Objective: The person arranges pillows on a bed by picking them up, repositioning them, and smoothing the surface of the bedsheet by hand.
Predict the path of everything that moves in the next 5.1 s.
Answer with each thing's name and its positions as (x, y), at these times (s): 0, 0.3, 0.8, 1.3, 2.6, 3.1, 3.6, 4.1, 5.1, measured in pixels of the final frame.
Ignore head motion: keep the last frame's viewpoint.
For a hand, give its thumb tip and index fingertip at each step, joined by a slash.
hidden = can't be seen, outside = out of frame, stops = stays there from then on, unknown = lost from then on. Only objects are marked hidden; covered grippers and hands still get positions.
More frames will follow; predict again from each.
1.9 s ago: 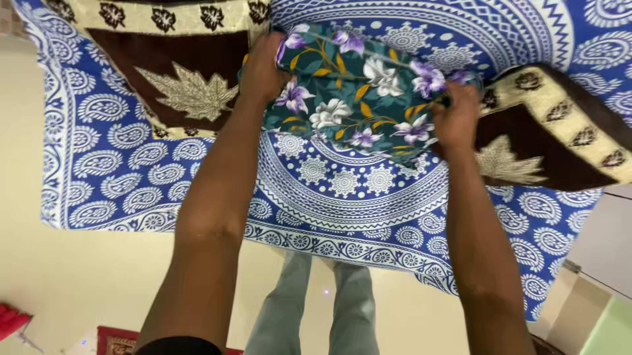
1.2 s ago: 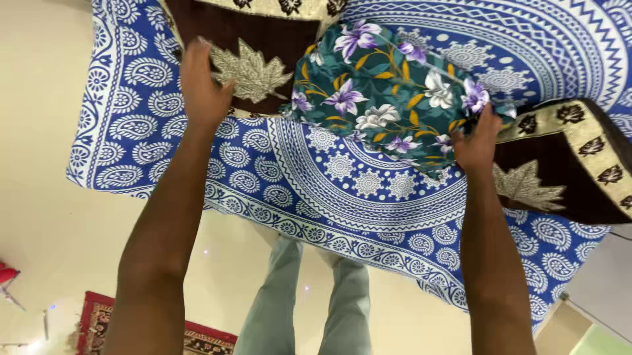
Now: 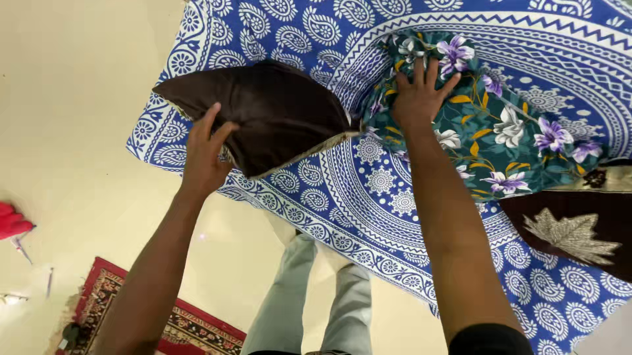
green floral pillow: (479, 123) (476, 125) (483, 136) stops
brown cushion with gold leaf: (262, 116) (258, 121) (329, 59) (320, 61) (344, 67) (346, 66) (347, 67) (349, 64) (375, 88)
left hand: (231, 158)/(235, 128) (214, 162)/(224, 132) (355, 60)/(368, 18) (255, 25)/(223, 4) (296, 35)/(277, 14) (326, 36)/outside (314, 90)/(273, 65) (310, 85)/(276, 63) (575, 265)/(590, 213)
right hand: (405, 95)/(399, 75) (399, 104)/(396, 71) (373, 121)/(409, 67) (361, 80)/(378, 57) (391, 75)/(411, 84) (379, 71)/(423, 67) (384, 73)/(428, 69) (392, 81)/(419, 66) (549, 327)/(548, 325)

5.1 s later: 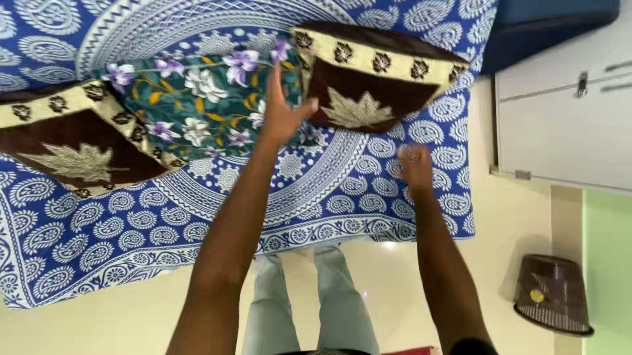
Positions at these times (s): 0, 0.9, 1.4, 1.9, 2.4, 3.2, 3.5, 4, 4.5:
brown cushion with gold leaf: (370, 84) (367, 57) (342, 85) (366, 80) (365, 81) (368, 70) (362, 77) stops
left hand: (314, 106)/(275, 66) (317, 66)/(310, 58) (301, 91)/(271, 78) (340, 95)/(318, 83) (338, 99)/(323, 88) (335, 88)/(356, 47) (297, 191)/(289, 173) (220, 325)/(222, 317) (150, 354)/(152, 345)
right hand: (400, 153)/(410, 150) (417, 45)/(442, 18) (387, 88)/(416, 58) (396, 92)/(406, 78) (392, 85)/(409, 70) (389, 63)/(439, 16) (389, 189)/(409, 168) (364, 296)/(360, 288) outside

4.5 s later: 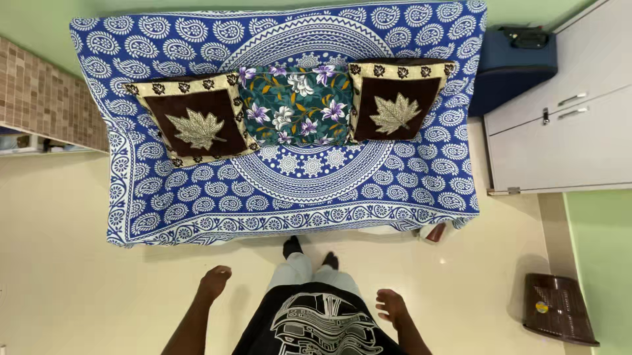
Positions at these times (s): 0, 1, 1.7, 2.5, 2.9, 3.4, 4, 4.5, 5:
green floral pillow: (294, 106) (294, 106) (294, 106) (294, 106) (286, 109) (294, 106) (294, 109) (295, 111) (287, 91)
left hand: (235, 271)/(235, 267) (166, 288)/(170, 287) (260, 212)/(260, 209) (337, 132)/(338, 138) (333, 134)/(333, 139) (338, 144)/(343, 138) (314, 155)/(316, 155) (307, 171)/(309, 172) (292, 199)/(287, 194)
right hand: (378, 290)/(373, 288) (319, 299)/(317, 299) (328, 226)/(327, 227) (351, 140)/(347, 124) (341, 148)/(343, 144) (345, 142)/(342, 135) (351, 127)/(343, 127) (356, 125)/(345, 123) (342, 178)/(341, 181)

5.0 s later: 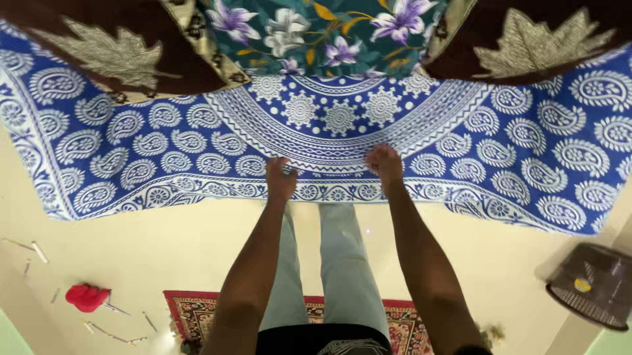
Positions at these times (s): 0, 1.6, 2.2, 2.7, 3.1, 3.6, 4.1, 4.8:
green floral pillow: (316, 35) (316, 35) (316, 35) (316, 35) (316, 35) (316, 35) outside outside
brown cushion with gold leaf: (114, 44) (124, 26) (105, 14) stops
brown cushion with gold leaf: (528, 37) (528, 37) (528, 37) (528, 37) (528, 37) outside outside outside
left hand: (295, 170)/(286, 161) outside (169, 264)/(168, 257) (216, 260)/(216, 251) (254, 195)/(249, 183) outside outside (277, 268)/(272, 255)
right hand: (379, 149)/(376, 151) (226, 115)/(236, 92) (271, 202)/(269, 196) (334, 226)/(329, 227) (400, 100)/(401, 87) outside outside (455, 183)/(447, 176)

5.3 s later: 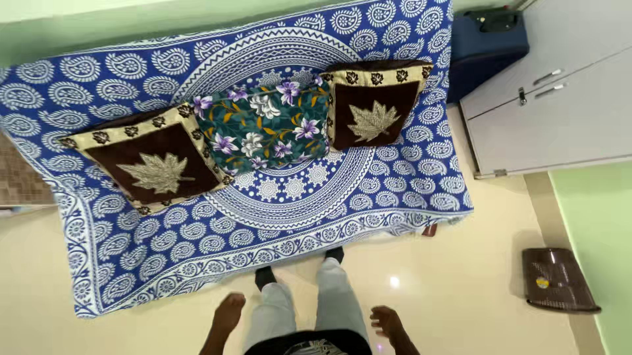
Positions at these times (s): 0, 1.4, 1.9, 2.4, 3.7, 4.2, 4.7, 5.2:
left hand: (247, 293)/(247, 294) (344, 142)/(341, 135) (346, 139)/(346, 138) (347, 220)/(347, 221) outside outside outside outside/(9, 335)
right hand: (374, 306)/(370, 308) (399, 132)/(402, 133) (408, 140)/(407, 140) (414, 222)/(410, 227) (318, 272)/(321, 270) (304, 255)/(308, 256) (225, 242)/(222, 249) (171, 293)/(170, 292)

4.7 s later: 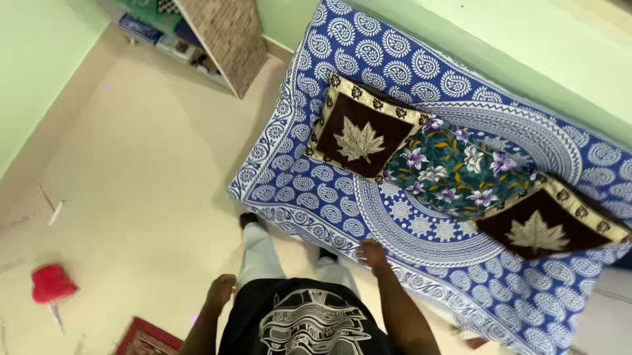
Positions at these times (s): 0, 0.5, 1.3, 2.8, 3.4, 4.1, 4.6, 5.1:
brown cushion with gold leaf: (362, 133) (362, 133) (362, 133) (362, 133) (398, 168) (412, 197) (409, 187) (422, 185)
left hand: (238, 271)/(242, 273) (180, 173)/(186, 173) (184, 194)/(189, 195) (313, 109)/(316, 109) (370, 159)/(379, 147) (392, 192)/(393, 176) (390, 182)/(392, 167) (379, 173)/(394, 167)
right hand: (366, 234)/(357, 236) (303, 237)/(301, 236) (263, 295)/(260, 292) (298, 166)/(295, 163) (326, 194)/(324, 192) (394, 216)/(391, 225) (388, 202)/(385, 212) (380, 179)/(387, 192)

